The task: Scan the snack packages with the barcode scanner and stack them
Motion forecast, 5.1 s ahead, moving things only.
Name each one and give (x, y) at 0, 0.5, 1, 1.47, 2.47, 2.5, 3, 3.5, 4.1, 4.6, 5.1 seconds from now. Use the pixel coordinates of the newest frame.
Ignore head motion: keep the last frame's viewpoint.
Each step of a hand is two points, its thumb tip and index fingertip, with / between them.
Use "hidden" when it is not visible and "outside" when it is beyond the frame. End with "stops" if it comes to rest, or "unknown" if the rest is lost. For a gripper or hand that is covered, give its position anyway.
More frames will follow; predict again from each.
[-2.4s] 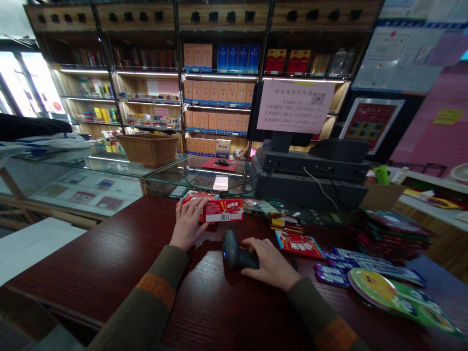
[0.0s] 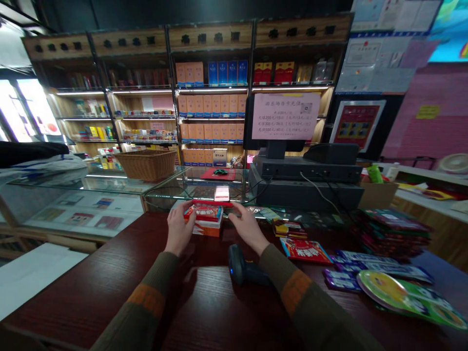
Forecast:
red snack package: (211, 205) (202, 210) stops
red snack package: (306, 252) (306, 252) (306, 252) (306, 252) (306, 252) (306, 252) (306, 252) (306, 252) (306, 249) (306, 248) (292, 242)
right hand: (230, 214)/(228, 203) (220, 221)/(217, 212) (220, 224)/(217, 215) (219, 226)/(216, 216) (233, 230)/(227, 218) (234, 231)/(229, 218) (263, 236)/(258, 223) (296, 240)/(290, 226) (315, 249)/(313, 238) (313, 248)/(314, 238) (297, 252)/(296, 234)

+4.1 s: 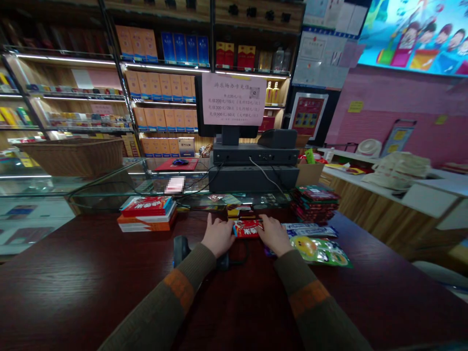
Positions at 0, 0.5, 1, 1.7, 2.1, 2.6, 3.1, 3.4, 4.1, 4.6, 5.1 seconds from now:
black barcode scanner: (183, 253) (183, 253) (183, 253) (183, 253) (183, 253) (183, 253) (183, 253) (183, 253) (183, 253) (189, 259) (194, 249)
red snack package: (248, 228) (248, 228) (233, 225) (190, 211) (192, 208) (186, 214) (189, 219) (189, 219) (172, 223) (165, 228) (158, 225)
left hand: (234, 235)/(233, 228) (234, 238)/(236, 226) (213, 229)/(219, 219) (174, 213)/(177, 207) (175, 219)/(175, 203) (173, 223)/(172, 199) (175, 229)/(176, 205) (175, 231)/(177, 208) (160, 235)/(159, 211) (153, 240)/(154, 216) (149, 236)/(146, 214)
right hand: (259, 227)/(259, 217) (258, 226)/(260, 217) (242, 233)/(244, 216) (212, 218)/(211, 212) (215, 211)/(215, 208) (211, 211)/(210, 211) (214, 212)/(211, 210) (215, 214)/(216, 204) (201, 242)/(199, 233) (198, 277)/(196, 251) (207, 263)/(201, 243)

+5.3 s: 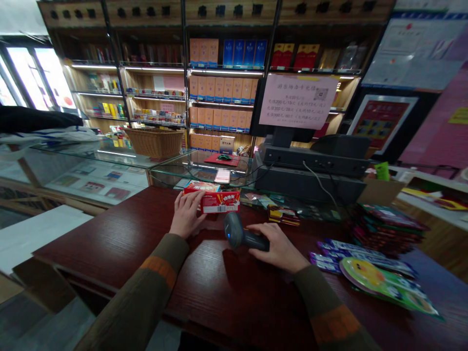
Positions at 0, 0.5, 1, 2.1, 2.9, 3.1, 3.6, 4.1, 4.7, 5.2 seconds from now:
black barcode scanner: (241, 235) (237, 239) (238, 240) (238, 245) stops
red snack package: (219, 202) (220, 203) (219, 202) (224, 205) (231, 204) (229, 199) (216, 184) (205, 182) (202, 186) (201, 185)
left hand: (204, 211)/(205, 192) (205, 211)/(205, 192) (205, 211)/(205, 192) (208, 211)/(210, 193) (211, 212)/(216, 190) (210, 206)/(209, 184) (196, 191)/(197, 174) (188, 185)/(187, 176) (184, 191)/(185, 183) (184, 194)/(185, 186)
right hand: (253, 251)/(247, 231) (249, 254)/(244, 236) (250, 255)/(243, 231) (252, 215)/(251, 204) (247, 208)/(248, 197) (246, 204)/(247, 192) (232, 194)/(230, 183) (221, 191)/(221, 178) (216, 199)/(216, 185) (216, 202)/(215, 189)

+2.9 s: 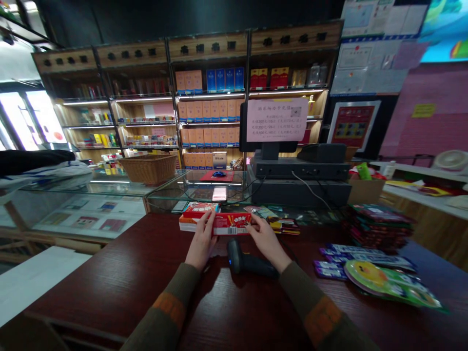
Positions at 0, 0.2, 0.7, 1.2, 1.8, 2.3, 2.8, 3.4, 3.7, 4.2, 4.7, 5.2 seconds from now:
red snack package: (231, 223) (229, 219) (214, 205) (204, 203) (201, 208) stops
left hand: (213, 234)/(215, 211) (211, 228)/(208, 206) (196, 215)/(195, 198) (188, 209)/(185, 200) (184, 215)/(184, 207) (183, 218)/(184, 210) (184, 218)/(183, 211) unknown
right hand: (247, 225)/(247, 213) (246, 221)/(245, 208) (231, 213)/(228, 202) (220, 211)/(219, 198) (217, 219)/(215, 205) (216, 222)/(214, 209) (216, 223)/(213, 209) (217, 223)/(214, 208) (225, 224)/(220, 209) (250, 228)/(246, 215) (280, 230)/(277, 218) (297, 230)/(295, 220)

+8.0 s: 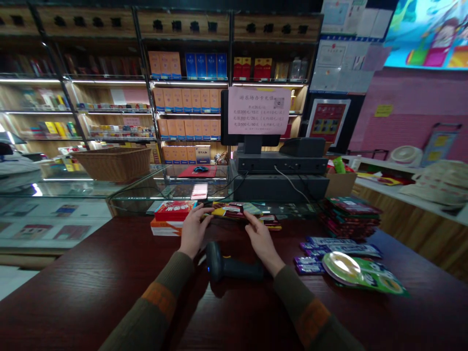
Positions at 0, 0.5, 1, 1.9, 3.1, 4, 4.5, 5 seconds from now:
yellow and brown snack packet: (228, 211) (227, 218) (226, 222) (224, 224) (201, 227) (197, 225) stops
left hand: (210, 216)/(213, 210) (209, 218)/(212, 215) (212, 226)/(213, 211) (210, 233)/(214, 212) (189, 236)/(192, 216) (185, 234)/(188, 214) stops
right hand: (247, 225)/(243, 211) (243, 223)/(241, 219) (243, 215)/(241, 216) (240, 217)/(237, 217) (233, 282)/(229, 257) (233, 277)/(226, 255) (232, 277)/(227, 255) (230, 286)/(224, 259)

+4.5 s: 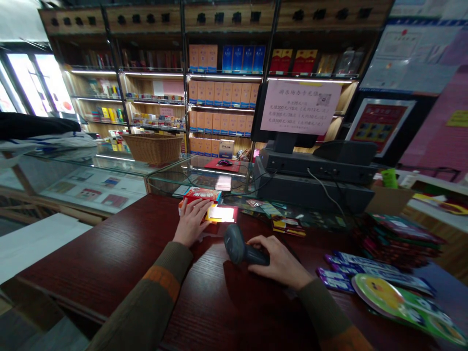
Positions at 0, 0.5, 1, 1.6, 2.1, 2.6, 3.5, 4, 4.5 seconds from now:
yellow and brown snack packet: (222, 214) (221, 212) (228, 215) (229, 215) (231, 202) (214, 195) (202, 193) stops
left hand: (208, 219)/(213, 202) (208, 218)/(211, 201) (214, 219)/(218, 203) (213, 218)/(219, 202) (215, 213)/(213, 196) (202, 201)/(200, 189) (187, 198)/(188, 191) (188, 199)/(187, 192) (195, 200)/(196, 193)
right hand: (251, 269)/(247, 248) (248, 277)/(243, 250) (252, 223)/(250, 214) (247, 215)/(244, 214) (250, 205)/(246, 203) (233, 204)/(228, 196) (215, 209)/(214, 194) (214, 210)/(214, 195) (235, 215)/(235, 200)

